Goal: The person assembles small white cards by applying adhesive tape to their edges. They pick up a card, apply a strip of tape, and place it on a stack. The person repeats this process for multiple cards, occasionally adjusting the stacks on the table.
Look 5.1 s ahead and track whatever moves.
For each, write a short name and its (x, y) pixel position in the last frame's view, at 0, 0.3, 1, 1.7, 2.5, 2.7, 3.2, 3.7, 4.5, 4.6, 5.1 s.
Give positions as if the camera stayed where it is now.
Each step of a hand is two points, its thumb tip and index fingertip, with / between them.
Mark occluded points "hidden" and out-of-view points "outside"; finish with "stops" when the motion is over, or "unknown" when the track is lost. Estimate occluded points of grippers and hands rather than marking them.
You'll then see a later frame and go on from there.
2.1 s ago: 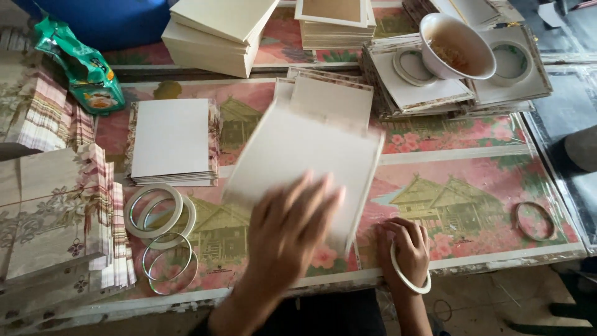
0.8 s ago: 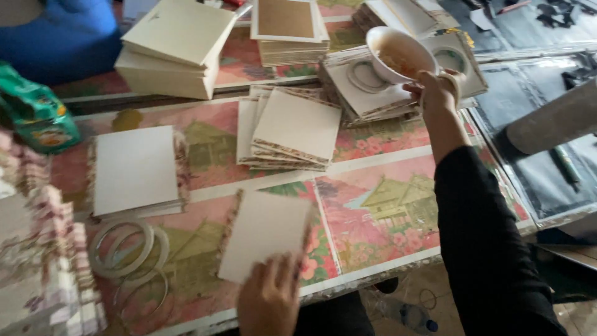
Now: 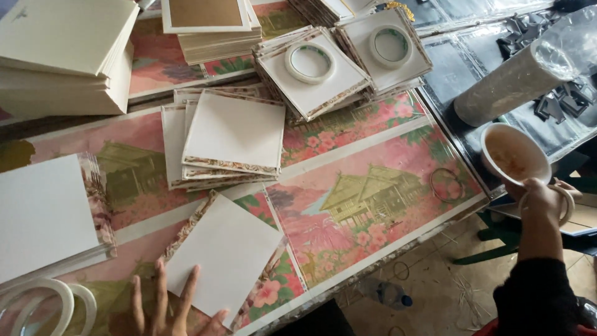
white card with floral edges: (225, 259) (229, 268) (236, 272) (220, 278) (227, 281) (229, 278) (231, 273) (234, 271) (240, 268) (241, 264) (262, 269)
white bowl of food: (516, 156) (534, 137) hidden hidden hidden hidden hidden hidden hidden hidden hidden
thin white tape roll: (548, 205) (546, 185) (322, 333) outside outside outside outside (313, 326) (345, 300) (339, 306) outside
left hand: (222, 305)/(194, 268) (236, 322)/(202, 282) (224, 319)/(217, 299) outside/(225, 333) (220, 330)/(213, 327) (218, 330)/(213, 331) (218, 333)/(215, 330) (223, 334)/(215, 329) (223, 332)/(214, 324) (216, 324)/(208, 318) (241, 308)/(242, 299)
right hand: (528, 178)/(561, 184) (549, 152)/(533, 156) (283, 296)/(281, 290) outside (243, 332)/(247, 331) (239, 333)/(245, 332) (232, 333)/(239, 332) (264, 314)/(266, 310) (308, 283)/(311, 283) (308, 289)/(308, 288) (250, 335)/(250, 327)

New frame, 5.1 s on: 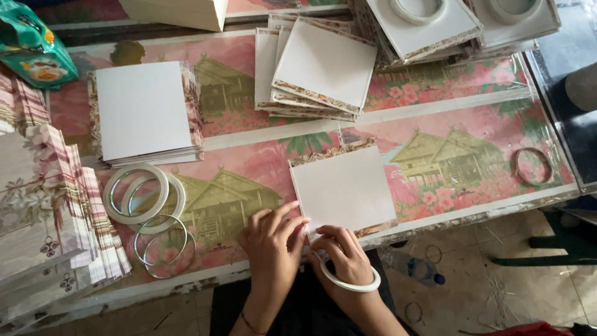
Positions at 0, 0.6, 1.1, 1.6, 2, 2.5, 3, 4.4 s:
white card with floral edges: (342, 193) (344, 195) (342, 194) (343, 194) (341, 194) (323, 194) (345, 200) (343, 200)
thin white tape roll: (350, 273) (369, 281) (367, 267) (450, 247) (437, 247) (373, 275) (364, 287) (444, 252)
left hand: (306, 229)/(308, 222) (313, 249)/(308, 223) (315, 250)/(308, 223) (316, 249)/(307, 222) (316, 249)/(307, 223) (294, 227)/(277, 206) (311, 244)/(309, 232) (311, 252)/(308, 235)
right hand: (313, 253)/(315, 246) (330, 252)/(330, 249) (327, 242)/(331, 243) (400, 225)/(405, 223) (395, 223)/(401, 223) (332, 253)/(335, 252) (326, 264)/(323, 251) (401, 231)/(408, 232)

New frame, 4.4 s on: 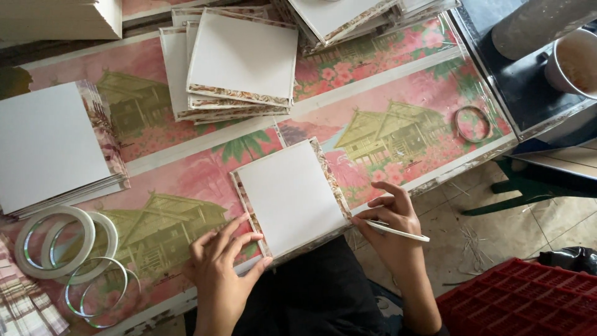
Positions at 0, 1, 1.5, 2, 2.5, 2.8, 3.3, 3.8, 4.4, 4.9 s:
white card with floral edges: (291, 199) (289, 199) (290, 199) (289, 198) (287, 201) (284, 201) (267, 197) (267, 201) (269, 200) (233, 125)
thin white tape roll: (396, 231) (307, 284) (319, 268) (319, 268) (389, 232) (378, 237) (350, 248) (372, 250) (390, 264) (376, 213)
left hand: (269, 259)/(262, 242) (262, 254)/(255, 243) (262, 262)/(256, 246) (262, 261)/(256, 245) (263, 261)/(254, 246) (261, 260)/(250, 246) (278, 243)/(267, 221) (312, 238)/(297, 214) (321, 251)/(294, 206) (259, 169)/(265, 146)
right hand: (354, 218)/(360, 217) (265, 274)/(262, 254) (277, 257)/(280, 256) (278, 254)/(278, 253) (346, 221)/(351, 220) (341, 223)/(343, 222) (312, 233)/(319, 233) (333, 232)/(336, 232) (349, 230)/(347, 233) (343, 181)/(344, 179)

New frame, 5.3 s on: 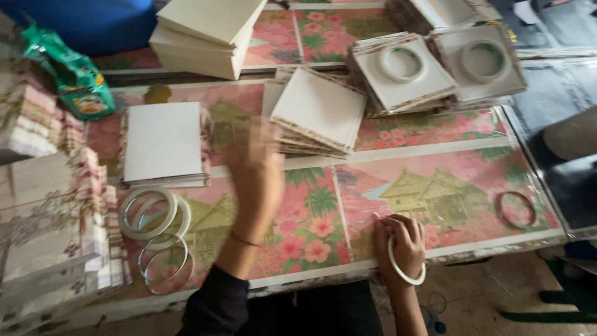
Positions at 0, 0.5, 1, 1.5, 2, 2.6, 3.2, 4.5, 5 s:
white card with floral edges: (164, 141) (221, 165) (292, 209) (307, 231) (305, 231) (307, 230) (310, 231) (301, 219) (303, 218)
thin white tape roll: (407, 260) (405, 259) (408, 279) (336, 304) (324, 303) (392, 292) (393, 288) (343, 288) (386, 255)
left hand: (267, 151)/(268, 127) (249, 194)/(251, 194) (276, 235)/(279, 214) (271, 265)/(270, 256) (270, 277)/(267, 273) (275, 283)/(265, 274) (275, 284)/(264, 272) (294, 281)/(287, 259) (300, 282)/(290, 263)
right hand: (379, 221)/(383, 222) (379, 221)/(382, 221) (382, 237)/(379, 233) (298, 281)/(299, 280) (284, 284)/(286, 282) (349, 270)/(353, 269) (358, 265)/(362, 267) (307, 271)/(309, 270) (344, 246)/(348, 240)

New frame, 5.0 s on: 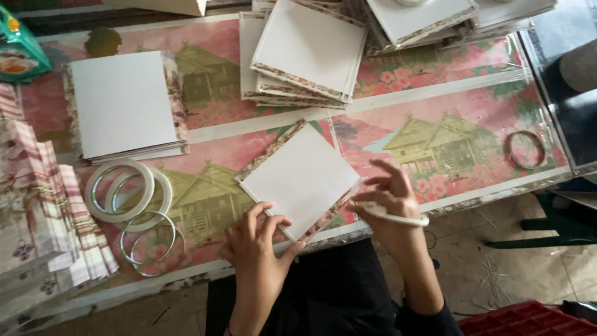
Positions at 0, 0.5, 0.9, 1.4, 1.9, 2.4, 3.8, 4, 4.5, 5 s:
thin white tape roll: (395, 214) (402, 196) (358, 255) (340, 267) (346, 257) (369, 246) (328, 262) (349, 270) (349, 242) (391, 197)
left hand: (302, 248)/(289, 230) (301, 247)/(290, 231) (251, 217)/(234, 205) (287, 236)/(283, 229) (289, 247)/(286, 230) (295, 247)/(287, 234) (284, 234)/(279, 228) (287, 240)/(279, 230) (294, 243)/(280, 230) (296, 244)/(280, 232)
right hand: (347, 208)/(352, 201) (359, 185)/(365, 183) (325, 245)/(325, 240) (296, 259)/(295, 238) (304, 238)/(308, 237) (322, 232)/(327, 227) (290, 247)/(294, 237) (305, 254)/(303, 238) (306, 228)/(308, 227) (339, 204)/(345, 187)

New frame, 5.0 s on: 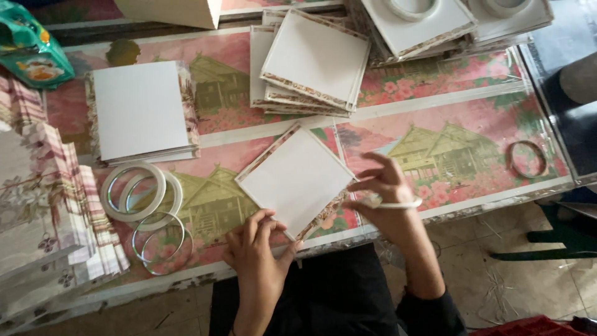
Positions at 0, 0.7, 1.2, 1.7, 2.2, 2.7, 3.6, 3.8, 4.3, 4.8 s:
white card with floral edges: (297, 183) (293, 189) (304, 200) (304, 201) (303, 201) (302, 202) (309, 230) (299, 208) (320, 80) (320, 76)
white card with floral edges: (141, 110) (141, 110) (141, 110) (141, 110) (141, 110) (141, 110) (141, 110) (141, 110) (141, 110) (202, 131)
thin white tape roll: (393, 202) (347, 294) (388, 254) (398, 253) (401, 245) (397, 249) (445, 249) (430, 221) stops
left hand: (300, 247)/(285, 235) (282, 238)/(276, 224) (276, 252)/(272, 244) (275, 256)/(270, 246) (274, 258)/(270, 246) (338, 236)/(338, 214) (332, 265)/(341, 235) (323, 239)/(339, 214) (330, 120)/(348, 80) (262, 176)/(241, 155)
right hand: (343, 208)/(348, 191) (305, 320)/(309, 315) (342, 244)/(347, 245) (353, 233)/(354, 228) (359, 228)/(363, 228) (359, 231)/(363, 230) (406, 215)/(409, 213) (401, 188)/(402, 185) (399, 183)/(401, 184) (398, 182)/(401, 183)

